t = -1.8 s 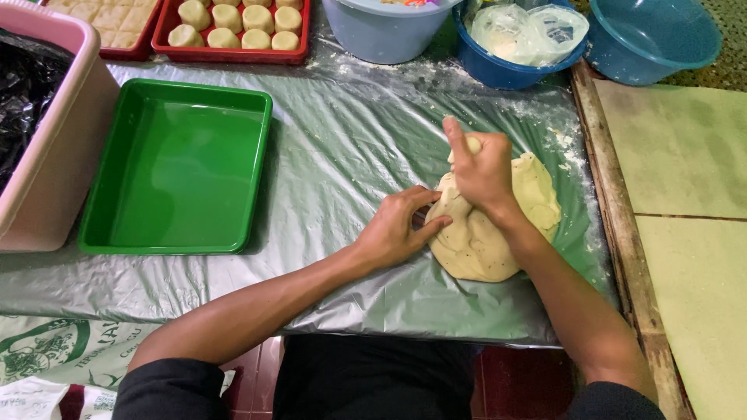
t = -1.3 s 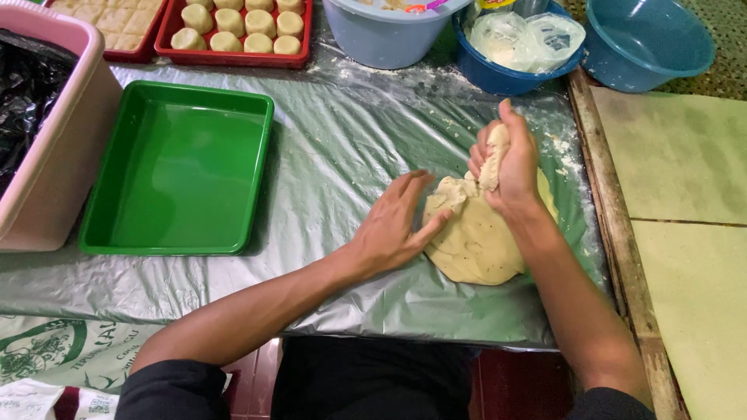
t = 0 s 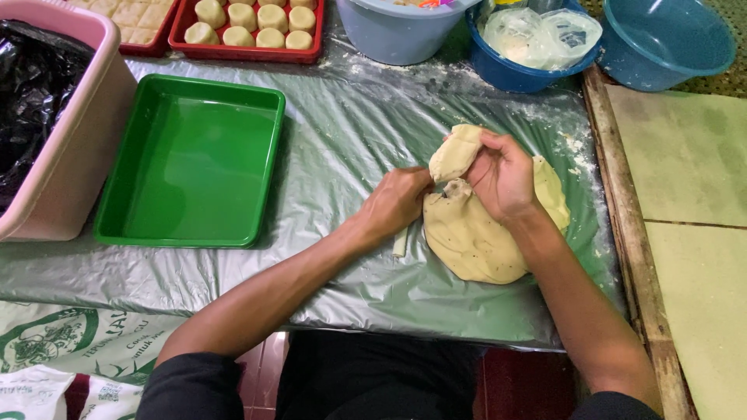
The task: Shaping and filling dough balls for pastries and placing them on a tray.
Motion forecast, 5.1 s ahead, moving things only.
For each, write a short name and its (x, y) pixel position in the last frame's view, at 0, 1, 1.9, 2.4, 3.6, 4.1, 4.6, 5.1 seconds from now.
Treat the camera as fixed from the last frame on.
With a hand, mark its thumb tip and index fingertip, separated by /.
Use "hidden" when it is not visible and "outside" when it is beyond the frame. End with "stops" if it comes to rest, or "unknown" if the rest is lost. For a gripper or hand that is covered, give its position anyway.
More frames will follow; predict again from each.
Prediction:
small piece of pale dough: (455, 153) (413, 172) (378, 170) hidden (387, 173) (385, 175) (398, 185) (397, 188)
left hand: (427, 190)/(437, 190) (397, 133)/(430, 161) (399, 136)/(382, 185) (364, 130)/(450, 153) (425, 159)/(415, 173) (422, 172)/(402, 187) (434, 190)/(417, 198) (424, 175)/(419, 189)
right hand: (489, 137)/(465, 126) (413, 189)/(411, 158) (427, 176)/(431, 163) (392, 201)/(397, 171) (404, 213)/(419, 133) (441, 217)/(439, 201) (446, 203)/(441, 200) (462, 164)/(458, 149)

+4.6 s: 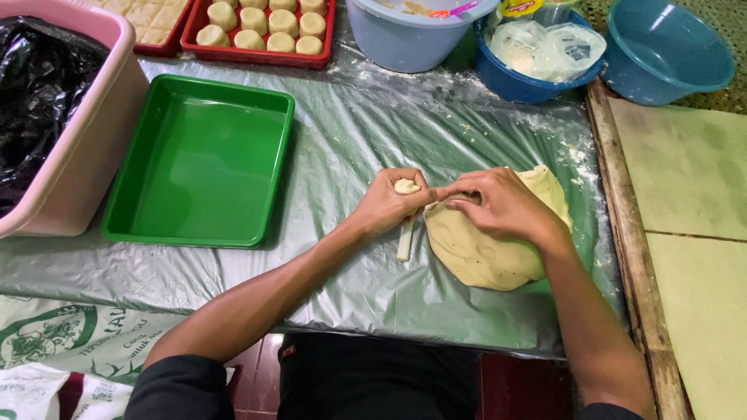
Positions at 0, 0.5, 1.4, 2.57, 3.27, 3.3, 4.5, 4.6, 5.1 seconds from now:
small piece of pale dough: (405, 188) (404, 191) (385, 180) (400, 189) (400, 190) (399, 189) (441, 176) (443, 177) (392, 173)
left hand: (440, 194)/(423, 202) (430, 179)/(425, 192) (418, 162)/(408, 193) (416, 191)/(427, 181) (433, 174)/(441, 169) (433, 175)/(441, 167) (376, 141)/(427, 155) (382, 137)/(428, 155) (428, 153)/(431, 145)
right hand: (452, 207)/(446, 204) (469, 168)/(465, 154) (445, 187)/(443, 170) (449, 205)/(443, 197) (418, 198)/(426, 190) (418, 197)/(426, 189) (407, 149)/(409, 175) (416, 147)/(421, 187) (384, 199)/(396, 128)

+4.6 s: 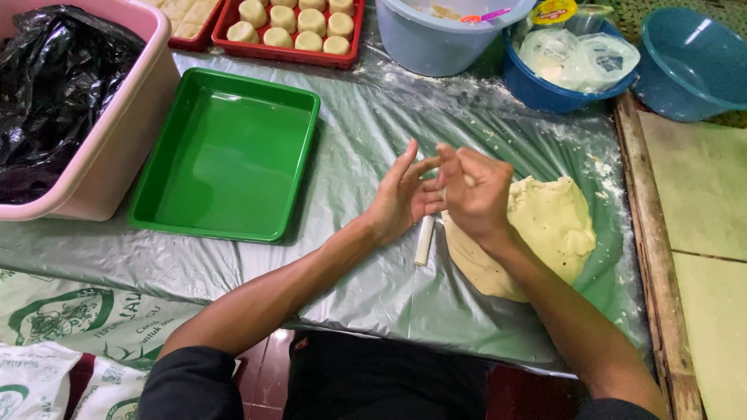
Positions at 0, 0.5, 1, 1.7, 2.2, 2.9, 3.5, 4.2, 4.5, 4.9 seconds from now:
small piece of pale dough: (467, 181) (416, 175) (409, 173) (438, 173) (445, 194) (451, 192) (451, 195) (451, 196) (446, 194) (443, 189)
left hand: (407, 138)/(452, 158) (454, 156)/(456, 149) (433, 168)/(423, 188) (450, 177)/(446, 170) (457, 190)/(449, 199) (455, 196)/(449, 203) (449, 202)/(444, 193) (458, 198)/(449, 161) (455, 190)/(440, 144) (455, 195)/(444, 158)
right hand: (442, 150)/(444, 190) (409, 200)/(423, 130) (452, 176)/(432, 159) (423, 186)/(434, 154) (419, 194)/(436, 181) (434, 197)/(442, 182) (421, 192)/(426, 179) (420, 208)/(431, 193) (419, 212)/(422, 161) (426, 196)/(432, 181)

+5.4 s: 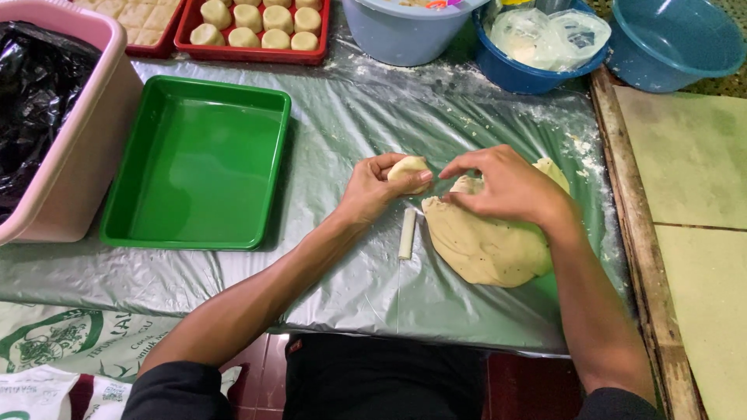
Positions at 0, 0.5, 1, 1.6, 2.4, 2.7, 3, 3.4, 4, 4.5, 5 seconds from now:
small piece of pale dough: (409, 174) (409, 175) (410, 178) (410, 179) (420, 183) (419, 179) (417, 181) (412, 180) (412, 181) (424, 163) (425, 165)
left hand: (428, 179)/(420, 161) (428, 183)/(420, 165) (429, 187)/(421, 168) (431, 190)/(422, 169) (435, 202)/(410, 145) (435, 203)/(423, 167) (434, 200)/(417, 177) (424, 198)/(410, 173) (422, 195)/(407, 179) (433, 186)/(416, 170) (433, 183)/(416, 167)
right hand: (453, 198)/(447, 183) (451, 209)/(454, 204) (457, 208)/(456, 209) (463, 188)/(460, 185) (436, 174)/(431, 157) (443, 169)/(430, 158) (423, 177)/(425, 166) (413, 194)/(417, 170) (409, 192)/(410, 170) (427, 167)/(430, 129) (422, 173)/(425, 156)

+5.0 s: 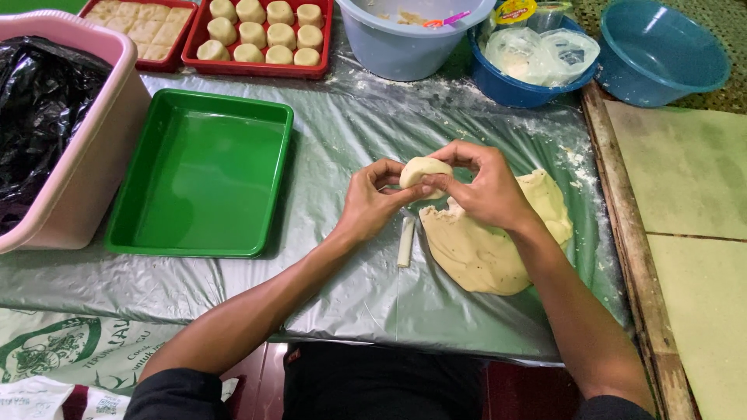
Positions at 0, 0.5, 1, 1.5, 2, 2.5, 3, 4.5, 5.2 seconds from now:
small piece of pale dough: (425, 175) (412, 166) (417, 170) (407, 167) (411, 169) (414, 171) (397, 189) (391, 211) (392, 205)
left hand: (432, 193)/(416, 177) (423, 178)/(401, 165) (424, 180)/(407, 163) (414, 168)/(409, 168) (417, 172)/(407, 168) (401, 154)/(406, 163) (416, 166)/(425, 172) (373, 149)/(428, 155) (403, 153)/(401, 206)
right hand: (422, 183)/(425, 166) (422, 185)/(422, 163) (423, 185)/(425, 162) (426, 170)/(429, 143) (427, 175)/(422, 141) (410, 198)/(411, 147) (395, 211)/(395, 173) (387, 218)/(377, 168) (411, 174)/(407, 161)

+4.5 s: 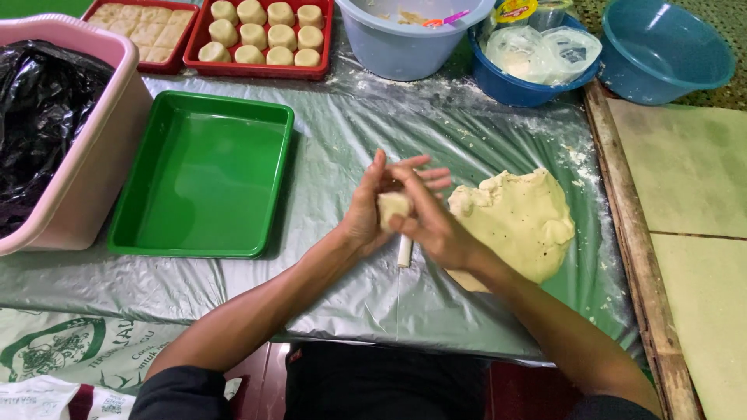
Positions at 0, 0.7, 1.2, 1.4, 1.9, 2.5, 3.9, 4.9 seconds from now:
small piece of pale dough: (393, 210) (394, 205) (384, 186) (389, 178) (393, 184) (386, 191) (396, 187) (398, 208)
left hand: (374, 149)/(430, 155) (405, 152)/(403, 206) (409, 159)/(397, 177) (430, 196)/(410, 172) (418, 196)/(416, 174) (408, 157)/(414, 173) (406, 185)/(406, 166) (409, 167)/(419, 188)
right hand: (389, 218)/(379, 167) (413, 174)/(409, 160) (469, 214)/(465, 201) (473, 211)/(470, 209) (485, 177)/(474, 169) (400, 189)/(400, 184) (387, 205)/(386, 164) (379, 216)/(391, 190)

